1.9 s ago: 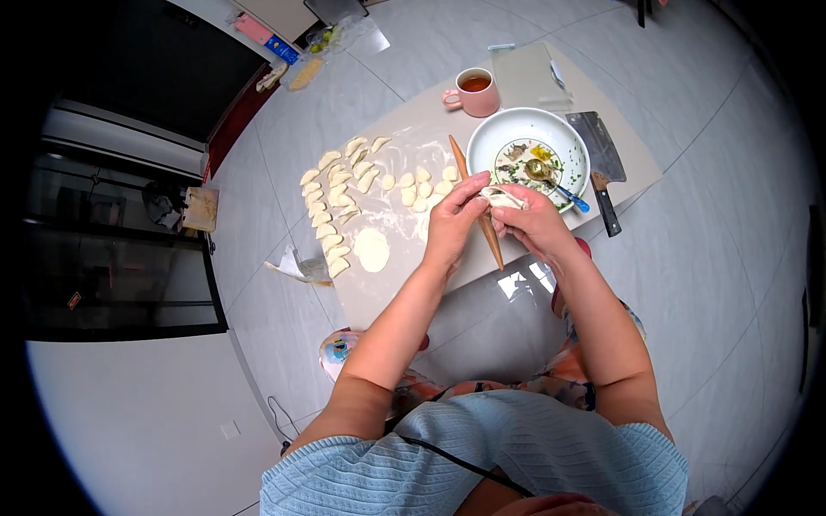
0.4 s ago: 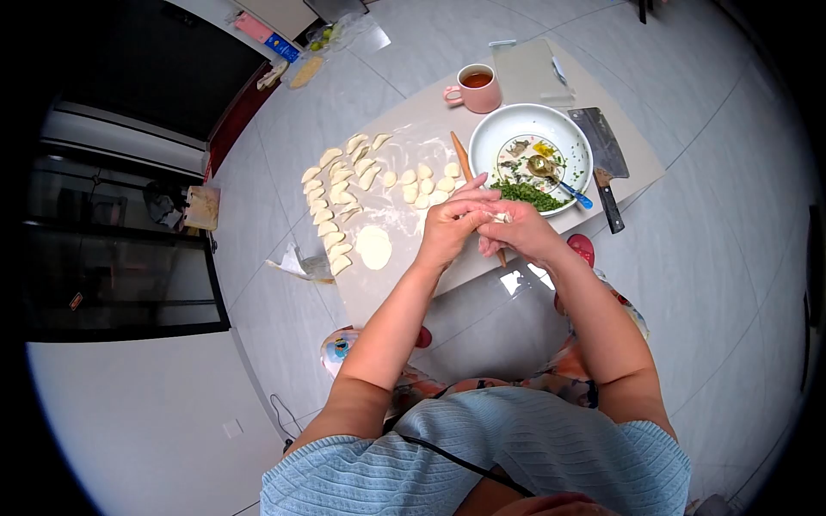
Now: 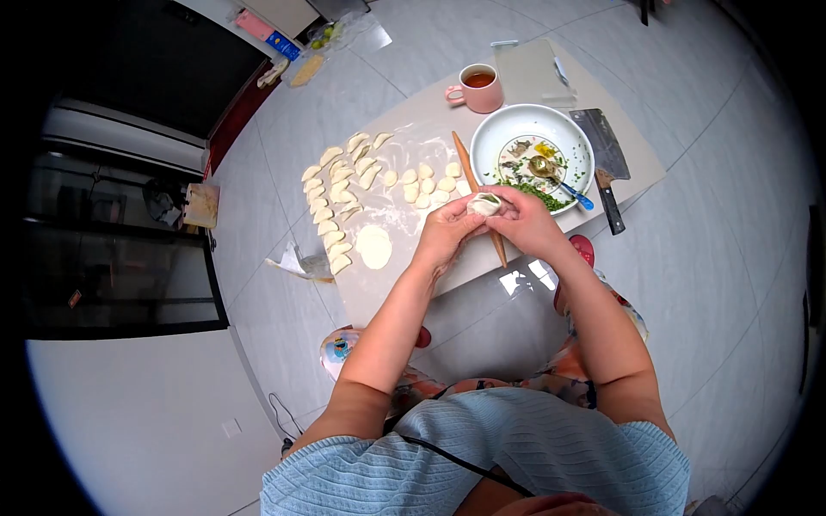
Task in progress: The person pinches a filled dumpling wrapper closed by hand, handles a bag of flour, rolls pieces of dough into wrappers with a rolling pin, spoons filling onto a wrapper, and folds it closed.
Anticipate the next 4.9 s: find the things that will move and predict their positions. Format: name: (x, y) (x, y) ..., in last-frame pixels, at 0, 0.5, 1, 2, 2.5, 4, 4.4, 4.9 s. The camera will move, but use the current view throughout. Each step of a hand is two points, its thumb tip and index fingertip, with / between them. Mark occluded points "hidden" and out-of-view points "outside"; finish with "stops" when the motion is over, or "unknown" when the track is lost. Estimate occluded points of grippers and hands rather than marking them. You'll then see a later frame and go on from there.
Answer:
crescent dumpling with green filling: (485, 204) (484, 198) (492, 198) (494, 193) (490, 211) (451, 228) (389, 157) (392, 143)
left hand: (478, 210)/(485, 197) (486, 209)/(482, 190) (494, 209)/(490, 190) (491, 203)/(488, 185) (479, 199)/(486, 189) (447, 224)/(458, 220) (393, 159)/(392, 157) (377, 150)/(383, 138)
right hand: (485, 215)/(480, 187) (488, 206)/(488, 183) (499, 200)/(499, 191) (504, 186)/(506, 157) (483, 209)/(470, 197) (451, 232)/(451, 204) (455, 226)/(450, 204) (467, 204)/(460, 194)

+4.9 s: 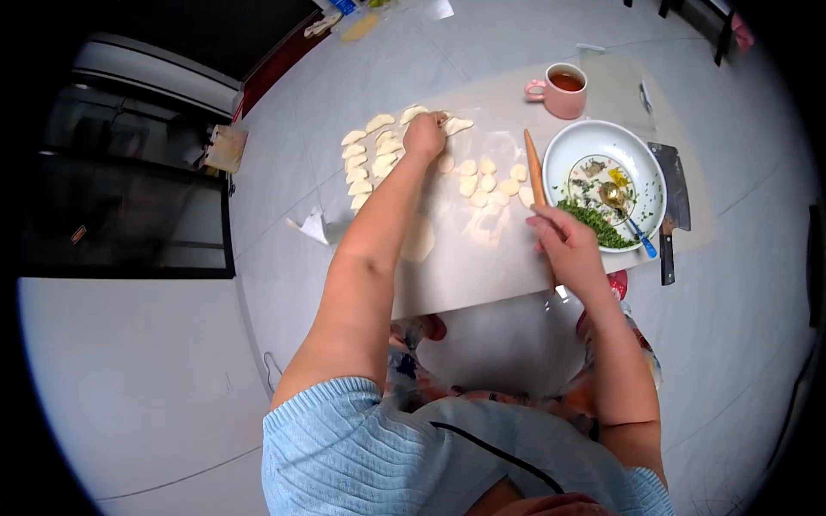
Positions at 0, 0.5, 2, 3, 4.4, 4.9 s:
round dumpling wrapper: (422, 237) (416, 238) (519, 248) (569, 254) (588, 203) (593, 207)
metal spoon with blue handle: (629, 218) (629, 218) (624, 223) (618, 226) (618, 197) (617, 207)
left hand: (436, 129)/(445, 117) (419, 247)/(414, 245) (509, 227)/(520, 225) (556, 238)/(566, 232) (556, 167)/(590, 181) (567, 166)/(597, 180)
right hand: (540, 225)/(534, 210) (574, 216)/(571, 200) (650, 241)/(642, 228) (633, 240)/(629, 246) (651, 225)/(637, 204) (639, 221)/(635, 214)

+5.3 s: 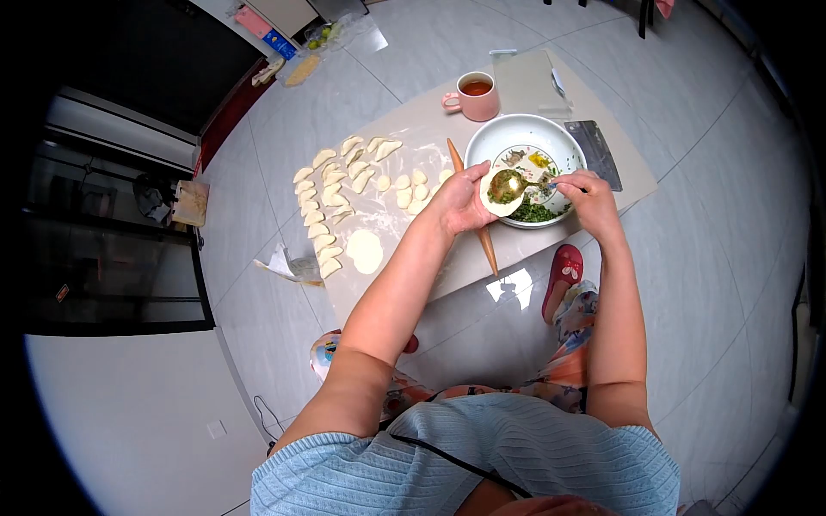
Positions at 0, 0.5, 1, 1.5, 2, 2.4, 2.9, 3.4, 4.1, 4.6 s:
round dumpling wrapper: (502, 191) (489, 194) (483, 218) (484, 223) (493, 215) (494, 212) (495, 209) (496, 204) (493, 199) (499, 188)
metal spoon with blue handle: (537, 184) (572, 174) (577, 181) (548, 205) (548, 189) (547, 189) (545, 186) (547, 183) (539, 172) (525, 176)
left hand: (487, 163)/(516, 171) (470, 171)/(499, 173) (462, 197)/(487, 199) (464, 203)/(488, 206) (474, 195)/(497, 196) unknown
right hand: (559, 187)/(554, 184) (585, 183)/(584, 180) (593, 192)/(590, 192) (561, 210)/(557, 209) (559, 197)/(553, 192) (559, 198)/(555, 192) (558, 197)/(553, 192) (560, 197)/(555, 190) (562, 191)/(554, 183) (554, 191)/(541, 183)

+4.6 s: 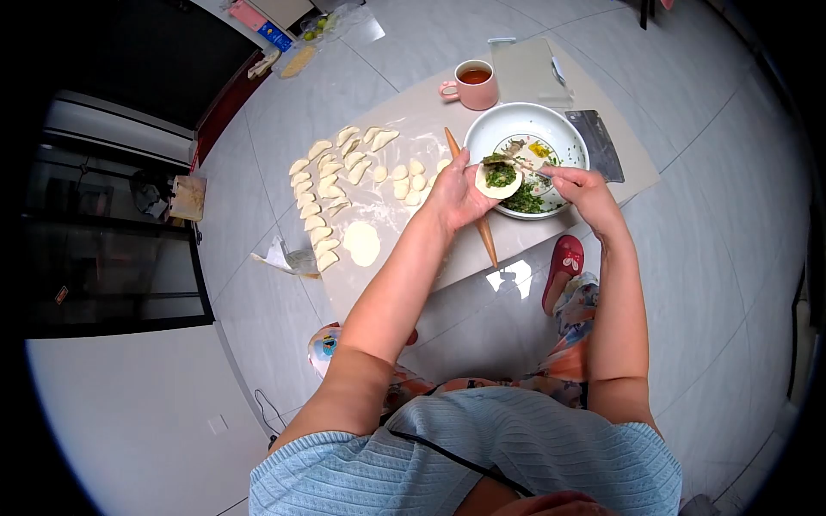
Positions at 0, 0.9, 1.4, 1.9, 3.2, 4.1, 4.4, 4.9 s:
round dumpling wrapper: (498, 178) (490, 171) (499, 175) (542, 176) (527, 199) (519, 186) (517, 200) (528, 198)
metal spoon with blue handle: (525, 166) (556, 166) (551, 191) hidden hidden (581, 213) stops
left hand: (464, 148)/(506, 160) (458, 151)/(495, 148) (465, 157)/(503, 148) (508, 151)/(510, 145) (497, 170)/(524, 179) (488, 168)/(508, 170) (499, 193)/(501, 177) (494, 178)/(494, 182)
right hand: (555, 182)/(542, 173) (572, 178)/(567, 170) (570, 198)/(572, 197) (579, 155)/(537, 145) (541, 156)/(513, 176) (553, 156)/(508, 156) (542, 163)/(498, 171) (544, 162)/(512, 170)

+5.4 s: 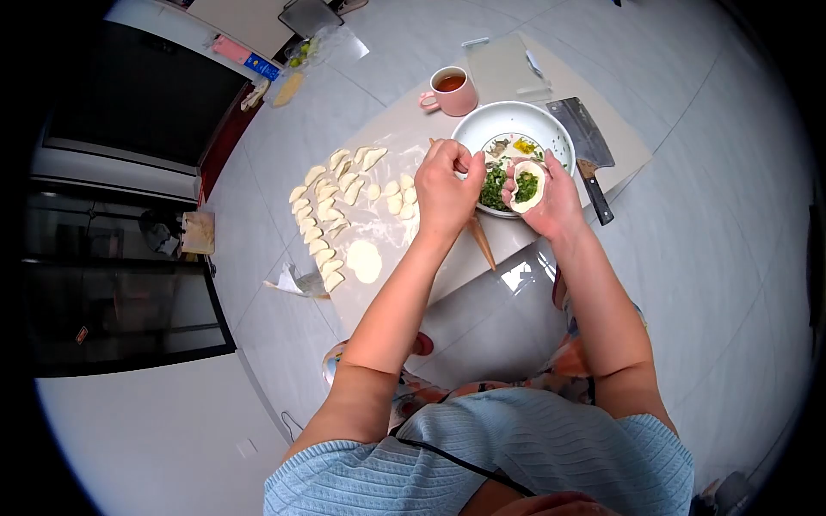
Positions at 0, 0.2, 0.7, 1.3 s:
left hand: (479, 160)/(470, 163) (482, 166)/(479, 162) (497, 181)/(490, 174) (499, 204)/(498, 189)
right hand: (546, 152)/(515, 160) (555, 153)/(525, 152) (552, 154)/(520, 148) (526, 161)/(496, 157)

